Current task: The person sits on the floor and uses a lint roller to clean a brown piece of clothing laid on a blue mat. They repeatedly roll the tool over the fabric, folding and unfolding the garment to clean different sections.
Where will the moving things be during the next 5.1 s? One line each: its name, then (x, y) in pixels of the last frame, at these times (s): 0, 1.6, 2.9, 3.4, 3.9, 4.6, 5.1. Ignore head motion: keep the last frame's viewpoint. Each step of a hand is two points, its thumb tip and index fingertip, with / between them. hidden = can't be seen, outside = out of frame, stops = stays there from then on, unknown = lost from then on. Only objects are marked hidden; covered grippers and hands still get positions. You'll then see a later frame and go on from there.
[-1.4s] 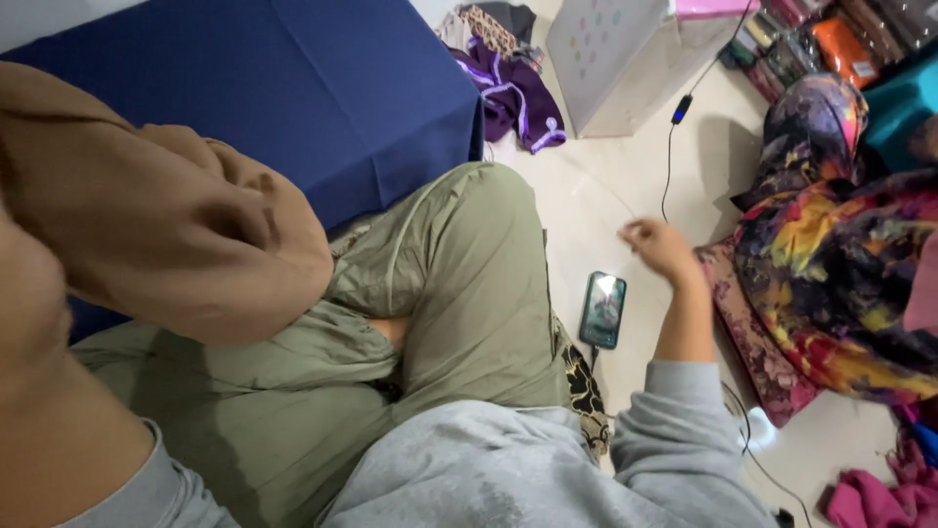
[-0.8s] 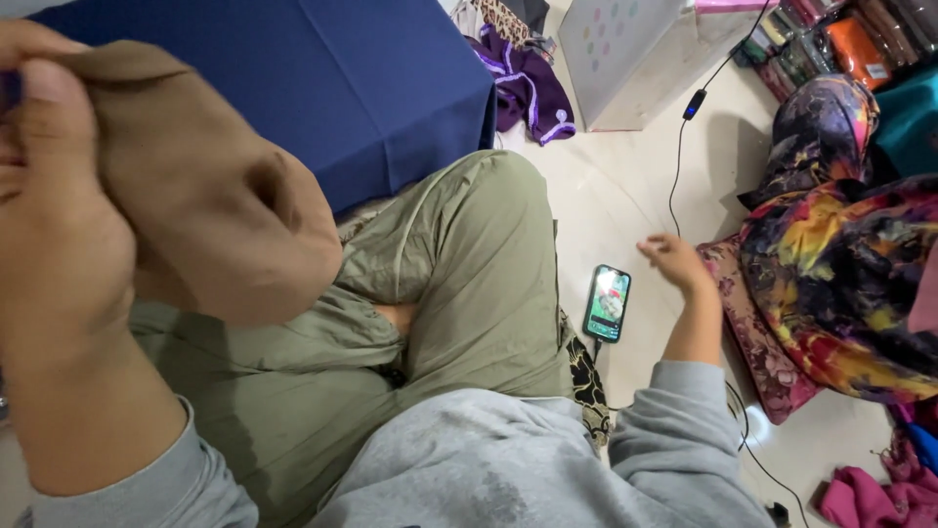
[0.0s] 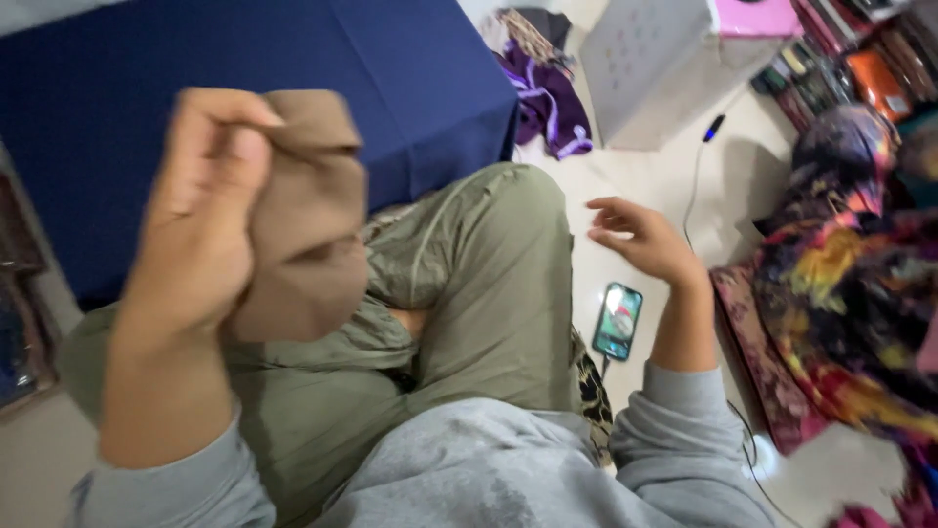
brown garment: (300, 213) (278, 197) hidden hidden (279, 306) (349, 328) (364, 260)
left hand: (246, 133)/(263, 124) (275, 227)/(292, 223) unknown
right hand: (589, 237)/(583, 210) (394, 222)/(395, 250) (650, 344)/(630, 317) (650, 334)/(627, 314) (630, 245)/(614, 224) (449, 141)/(416, 148) (552, 110)/(532, 98)

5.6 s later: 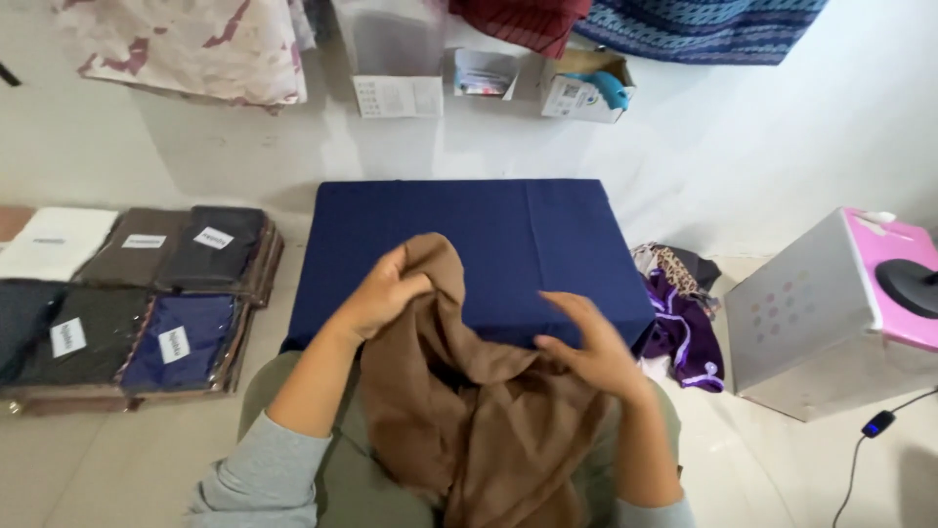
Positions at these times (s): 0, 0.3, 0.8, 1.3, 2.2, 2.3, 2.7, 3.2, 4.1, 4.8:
brown garment: (469, 403) (470, 387) (502, 375) (489, 356) (474, 320) (474, 318) (475, 320) (457, 319) (462, 288) (449, 287)
left hand: (433, 289)/(442, 244) (476, 303)/(494, 283) (452, 358)/(461, 344) (324, 308)/(337, 303) (343, 222)/(338, 234) (345, 225)/(342, 238) (358, 242)/(351, 243) (314, 234)/(323, 228) (341, 190)/(341, 187) (299, 311)/(291, 317)
right hand: (546, 341)/(546, 294) (480, 271)/(477, 249) (634, 240)/(631, 244) (678, 262)/(676, 266) (595, 229)/(607, 231) (588, 237)/(604, 232) (593, 255)/(602, 238) (614, 257)/(630, 240) (582, 192)/(592, 195) (627, 318)/(623, 346)

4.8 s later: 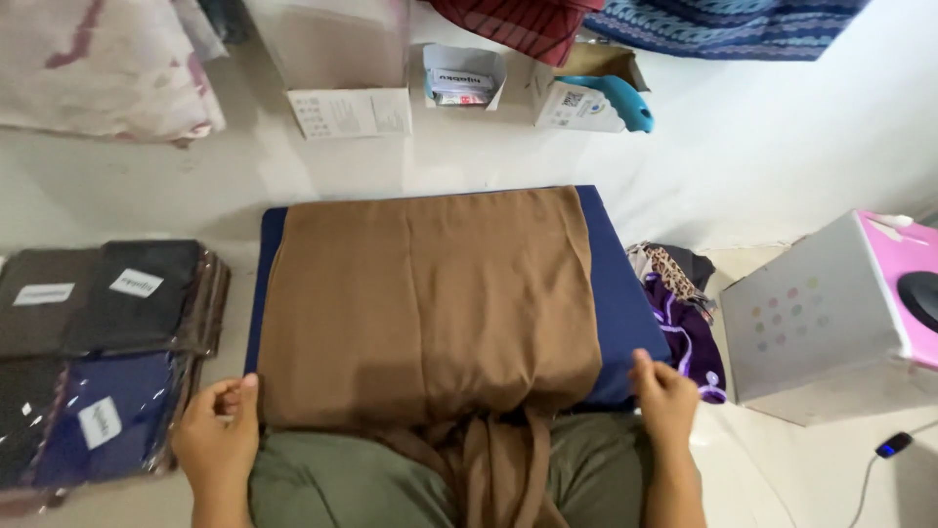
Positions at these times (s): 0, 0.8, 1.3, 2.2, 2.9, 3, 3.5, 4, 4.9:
brown garment: (428, 323) (439, 326) (438, 330) (454, 314) stops
blue lint roller: (617, 97) (617, 97) (617, 97) (584, 72) (300, 303) (275, 280) (400, 383) (397, 242) (426, 250)
left hand: (245, 378)/(236, 384) (272, 396)/(254, 399) (267, 401)/(249, 406) (253, 315)/(243, 302) (219, 308)/(215, 300) (212, 309)/(206, 303) (316, 304)/(315, 288) unknown
right hand: (635, 351)/(631, 382) (604, 343)/(603, 347) (629, 341)/(649, 340) (613, 93)/(619, 75) (325, 340)/(314, 306) (295, 317)/(289, 284) (426, 433)/(423, 389) (392, 285)/(395, 254) (438, 290)/(440, 259)

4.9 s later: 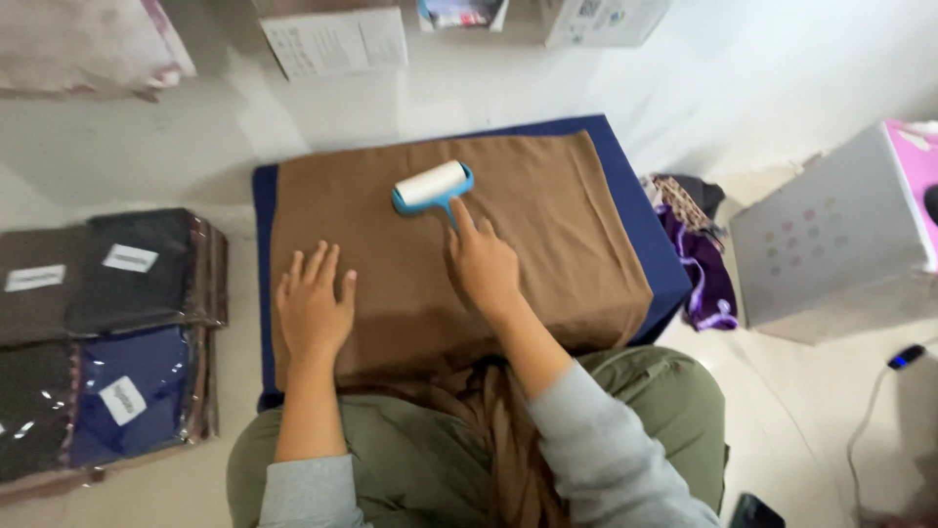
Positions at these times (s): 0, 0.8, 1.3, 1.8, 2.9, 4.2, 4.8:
blue lint roller: (435, 195) (434, 197) (434, 197) (434, 197) (541, 277) (539, 154) (631, 263)
right hand: (453, 235)/(454, 202) outside outside (668, 343)/(678, 318) (557, 318)/(557, 275) (551, 174)/(556, 151) (646, 302)/(655, 266)

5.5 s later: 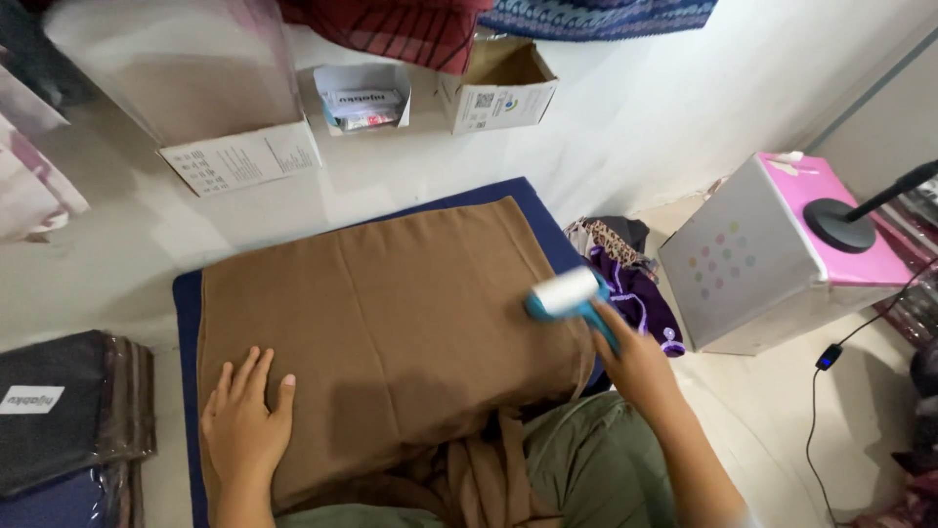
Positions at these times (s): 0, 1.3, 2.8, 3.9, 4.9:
brown garment: (388, 345) (388, 345) (400, 370) (409, 355) (387, 321)
blue lint roller: (572, 301) (532, 82) stops
left hand: (288, 378)/(269, 352) (196, 491)/outside outside (100, 348)/(111, 351) (207, 306)/(200, 309)
right hand: (592, 336)/(593, 299) (606, 325)/(597, 351) (591, 372)/(594, 365) (618, 180)/(616, 189) (526, 232)/(544, 244)

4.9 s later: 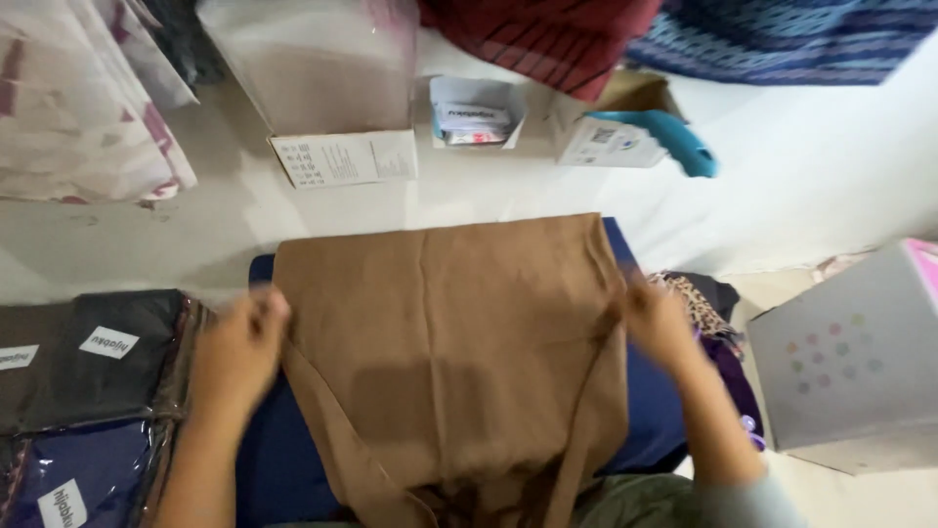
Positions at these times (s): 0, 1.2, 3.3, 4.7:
brown garment: (447, 352) (462, 412) (460, 381) (460, 381)
blue lint roller: (667, 135) (667, 135) (464, 463) (447, 253)
left hand: (285, 304)/(278, 304) (244, 490)/(242, 469) (337, 363)/(312, 325) (352, 370)/(333, 339)
right hand: (610, 291)/(627, 306) (680, 421)/(685, 402) (505, 495)/(485, 442) (459, 291)/(463, 259)

